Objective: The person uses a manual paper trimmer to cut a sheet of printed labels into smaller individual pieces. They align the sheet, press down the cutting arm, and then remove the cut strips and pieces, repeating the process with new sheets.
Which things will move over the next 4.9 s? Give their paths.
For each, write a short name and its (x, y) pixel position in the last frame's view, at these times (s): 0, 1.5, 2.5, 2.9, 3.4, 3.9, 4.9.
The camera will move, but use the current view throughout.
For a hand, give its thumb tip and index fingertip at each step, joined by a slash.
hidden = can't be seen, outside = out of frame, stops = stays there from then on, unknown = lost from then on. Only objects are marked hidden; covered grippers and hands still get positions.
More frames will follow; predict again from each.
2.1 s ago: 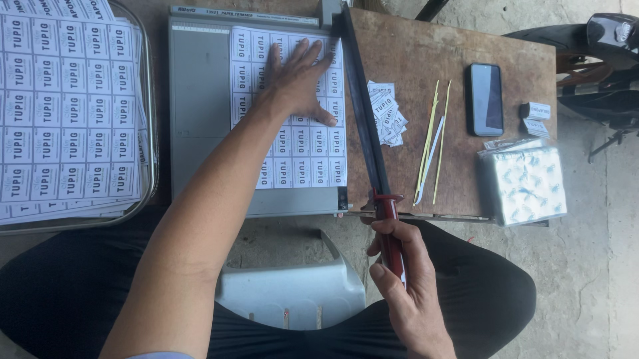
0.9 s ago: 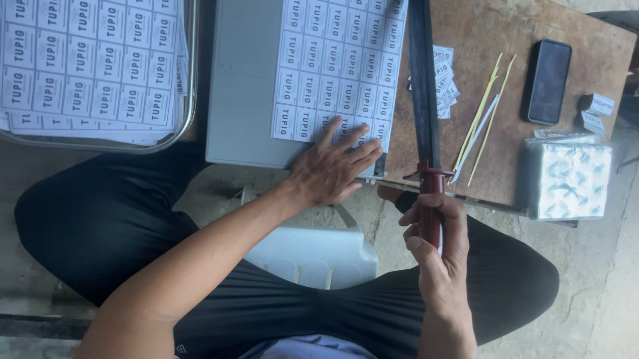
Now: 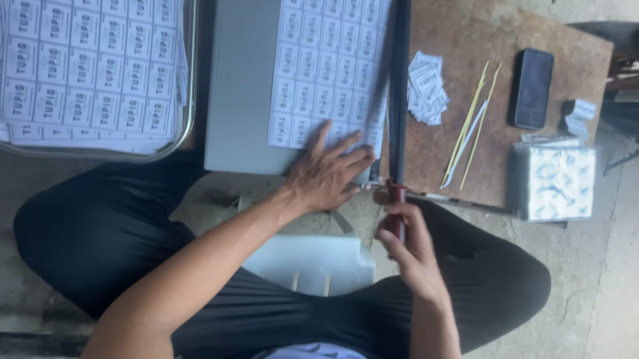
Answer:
trimmer cutting arm with red handle: (397, 120) (427, 126) (420, 125) (418, 127) (425, 116) (421, 115) (403, 102)
sheet of TUPIG labels: (329, 72) (309, 79) (312, 65) (312, 66) (320, 57) (318, 56) (316, 52)
left hand: (361, 191)/(371, 158) (376, 110)/(389, 30) (377, 112)/(390, 32) (379, 112)/(385, 63) (362, 148)/(383, 124) stops
right hand: (387, 231)/(390, 206) (392, 233)/(396, 204) (394, 248)/(395, 219) (395, 245)/(393, 217) (399, 242)/(400, 209) (399, 241)/(398, 208) (371, 226)/(375, 207)

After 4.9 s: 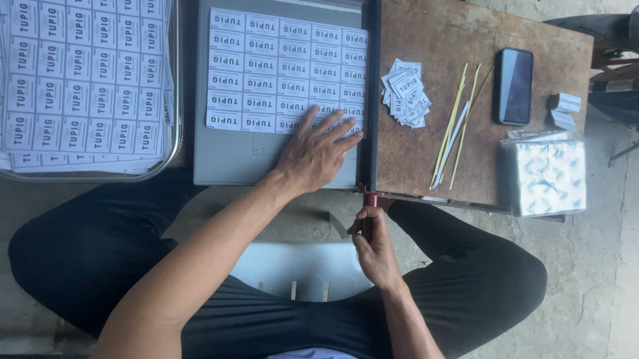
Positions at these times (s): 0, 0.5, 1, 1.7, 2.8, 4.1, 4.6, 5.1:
trimmer cutting arm with red handle: (372, 115) (396, 145) (396, 145) (396, 145) (405, 132) (400, 130) (390, 138) (384, 135)
sheet of TUPIG labels: (287, 74) (286, 85) (292, 99) (308, 114) (319, 94) (318, 86) (316, 91) (316, 92)
thin white paper offcut: hidden (375, 91) (385, 92) (464, 135) stops
left hand: (343, 158)/(360, 139) (327, 156)/(322, 123) (313, 169)/(302, 134) (312, 150)/(289, 109) (354, 122)/(368, 43) (347, 208)/(362, 166) (349, 211)/(364, 167) (350, 205)/(363, 165)
right hand: (356, 238)/(357, 218) (397, 142)/(412, 116) (381, 121)/(392, 100) (465, 175)/(481, 151) (394, 253)/(397, 229) (396, 257)/(399, 230) (398, 258)/(401, 227) (380, 257)/(379, 235)

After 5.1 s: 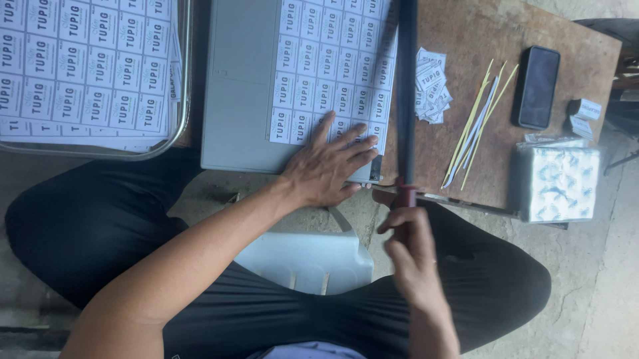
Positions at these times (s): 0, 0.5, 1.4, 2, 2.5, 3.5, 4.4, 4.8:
trimmer cutting arm with red handle: (406, 120) (425, 125) (425, 125) (417, 125) (413, 125) (402, 134) (398, 135) (390, 130)
sheet of TUPIG labels: (332, 68) (315, 74) (319, 111) (340, 72) (341, 71) (334, 78) (334, 80) (321, 78)
left hand: (358, 192)/(375, 151) (354, 158)/(348, 144) (361, 140)/(354, 86) (378, 121)/(388, 41) (379, 122)/(390, 41) (363, 152)/(373, 139) stops
right hand: (387, 247)/(390, 225) (461, 177)/(476, 155) (452, 226)/(467, 176) (390, 244)/(400, 219) (389, 246)/(395, 223) (385, 259)/(386, 234) (379, 259)/(380, 236) (369, 253)/(372, 233)

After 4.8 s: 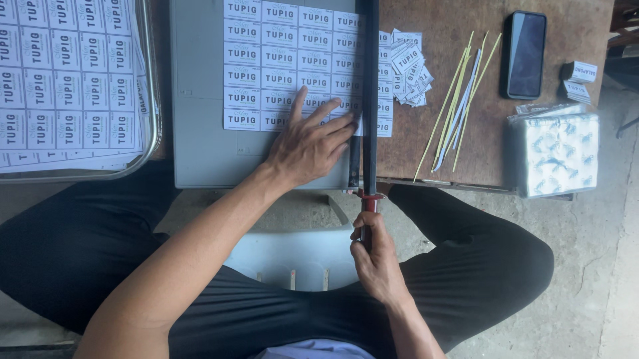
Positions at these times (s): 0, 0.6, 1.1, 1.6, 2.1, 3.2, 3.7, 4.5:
trimmer cutting arm with red handle: (370, 118) (388, 128) (383, 128) (400, 123) (394, 122) (393, 118) (392, 118) (388, 117)
sheet of TUPIG labels: (294, 70) (297, 67) (299, 73) (338, 54) stops
cut strip of TUPIG labels: (383, 85) (383, 85) (396, 78) (411, 71) stops
left hand: (346, 148)/(355, 131) (347, 145)/(355, 129) (293, 122)/(275, 62) (328, 106)/(318, 45) (325, 105)/(315, 43) (326, 109)/(314, 42) stops
right hand: (357, 246)/(357, 226) (400, 247)/(392, 217) (396, 117)/(401, 101) (410, 238)/(412, 186) (381, 256)/(379, 215) (383, 256)/(381, 218) (381, 256)/(379, 218) (378, 256)/(374, 222)

